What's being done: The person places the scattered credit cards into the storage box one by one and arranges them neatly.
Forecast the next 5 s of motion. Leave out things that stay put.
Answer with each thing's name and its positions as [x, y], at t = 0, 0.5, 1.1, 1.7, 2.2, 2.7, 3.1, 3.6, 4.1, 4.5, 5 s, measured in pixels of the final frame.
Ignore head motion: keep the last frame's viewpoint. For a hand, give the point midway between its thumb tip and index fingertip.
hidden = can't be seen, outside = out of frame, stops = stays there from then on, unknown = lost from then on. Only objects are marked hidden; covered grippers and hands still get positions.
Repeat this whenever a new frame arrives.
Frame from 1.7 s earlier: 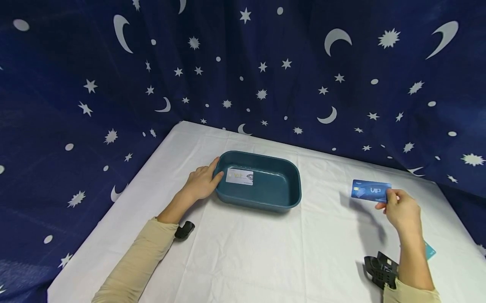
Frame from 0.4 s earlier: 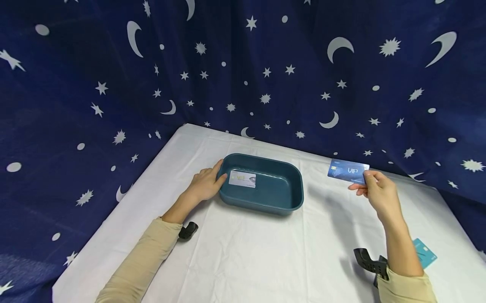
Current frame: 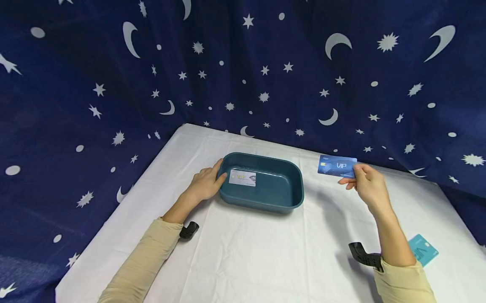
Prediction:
dark blue VIP card: [337, 167] [319, 165] [299, 169] [289, 173] [277, 178] [268, 180] [266, 180] [270, 179] [270, 179] stops
right hand: [361, 169] [341, 167] [319, 167] [307, 169] [295, 168] [285, 177] [273, 182] [274, 183] [275, 183] [279, 182] [308, 172]

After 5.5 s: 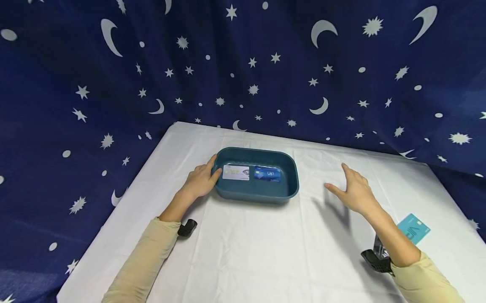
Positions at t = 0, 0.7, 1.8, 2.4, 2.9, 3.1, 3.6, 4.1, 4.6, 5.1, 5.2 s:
black VIP card: [381, 247] [381, 247] [397, 244] [402, 227] [403, 221] [402, 217] [390, 207] [381, 195] [366, 191] [352, 176] [346, 173]
right hand: [342, 174] [384, 228] [397, 240] [407, 226] [402, 218] [406, 213] [402, 205] [396, 189] [388, 176] [375, 162] [369, 158]

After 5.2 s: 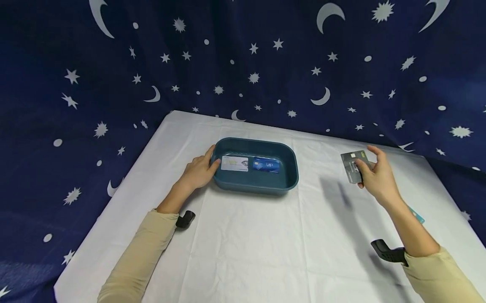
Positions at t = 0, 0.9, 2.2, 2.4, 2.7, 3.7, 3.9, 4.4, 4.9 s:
black VIP card: [355, 167] [320, 156] [267, 152] [261, 155] [250, 159] [229, 168] [229, 169] [229, 175] [229, 177]
right hand: [372, 152] [332, 141] [272, 144] [265, 147] [254, 153] [234, 166] [233, 169] [231, 176] [230, 177]

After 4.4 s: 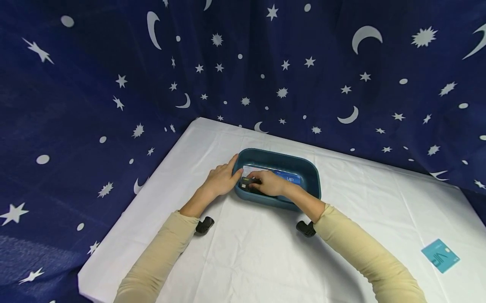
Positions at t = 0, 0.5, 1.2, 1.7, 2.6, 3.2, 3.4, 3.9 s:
right hand: [252, 185] [252, 186] [253, 184] [254, 184] [277, 172] [307, 169] [315, 171] [335, 178]

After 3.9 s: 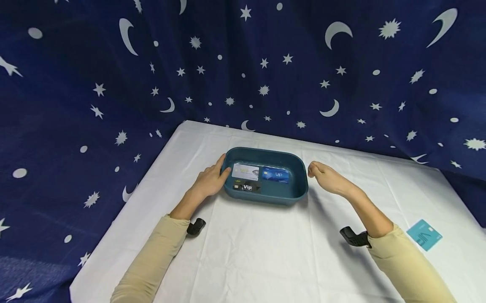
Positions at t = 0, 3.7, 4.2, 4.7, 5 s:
turquoise VIP card: [424, 235] hidden hidden hidden [441, 197]

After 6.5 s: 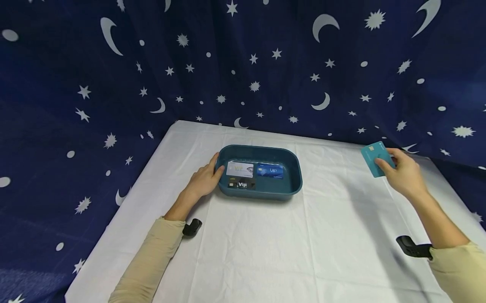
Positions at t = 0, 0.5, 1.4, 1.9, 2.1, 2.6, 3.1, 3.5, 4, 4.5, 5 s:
turquoise VIP card: [378, 158] [362, 155] [339, 153] [327, 151] [321, 151] [311, 151] [296, 154] [288, 159] [278, 168] [270, 177] [266, 183]
right hand: [390, 155] [373, 150] [350, 146] [337, 144] [332, 145] [320, 145] [305, 150] [295, 156] [284, 165] [276, 176] [272, 182]

